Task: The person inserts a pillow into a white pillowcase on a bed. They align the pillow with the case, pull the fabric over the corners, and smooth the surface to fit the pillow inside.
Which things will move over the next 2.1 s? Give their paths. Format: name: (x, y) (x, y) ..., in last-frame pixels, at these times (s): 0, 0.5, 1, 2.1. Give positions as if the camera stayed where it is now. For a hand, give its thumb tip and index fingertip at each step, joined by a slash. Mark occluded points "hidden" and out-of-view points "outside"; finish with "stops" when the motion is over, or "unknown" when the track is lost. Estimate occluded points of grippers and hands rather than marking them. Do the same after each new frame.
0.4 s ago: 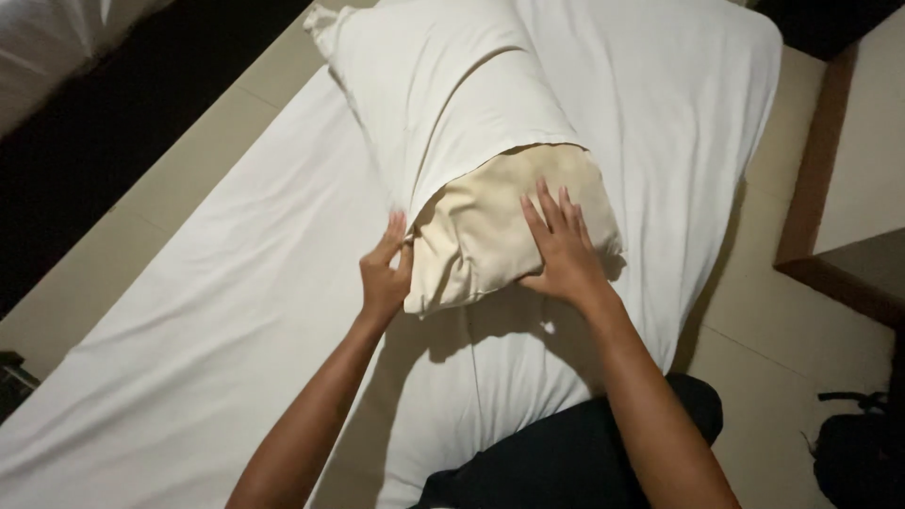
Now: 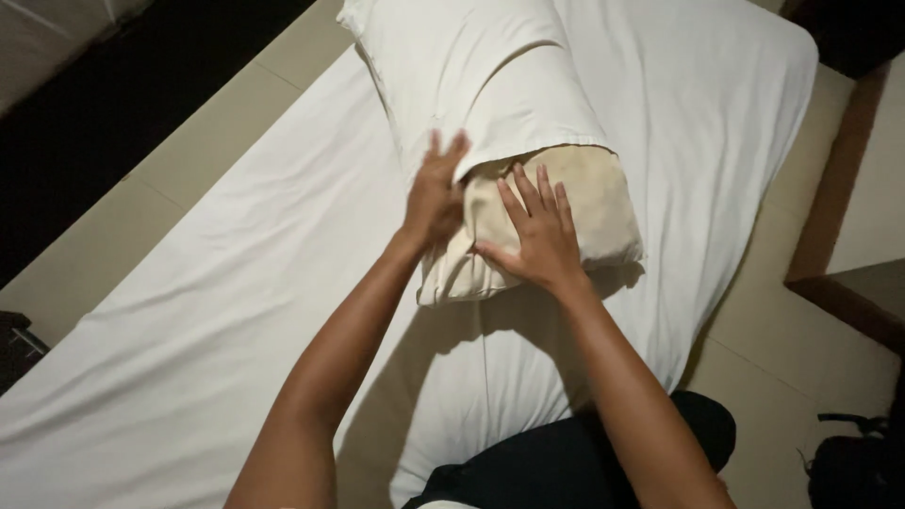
white pillowcase: (474, 78) (460, 106) (460, 105) (473, 123)
beige pillow: (537, 219) (569, 226) (526, 235) (514, 277)
left hand: (473, 178)/(473, 138) (467, 242)/(483, 203) (478, 230)/(496, 188) (589, 218)/(611, 205)
right hand: (473, 253)/(501, 183) (488, 241)/(506, 220) (512, 245)/(535, 204) (569, 233)/(584, 214)

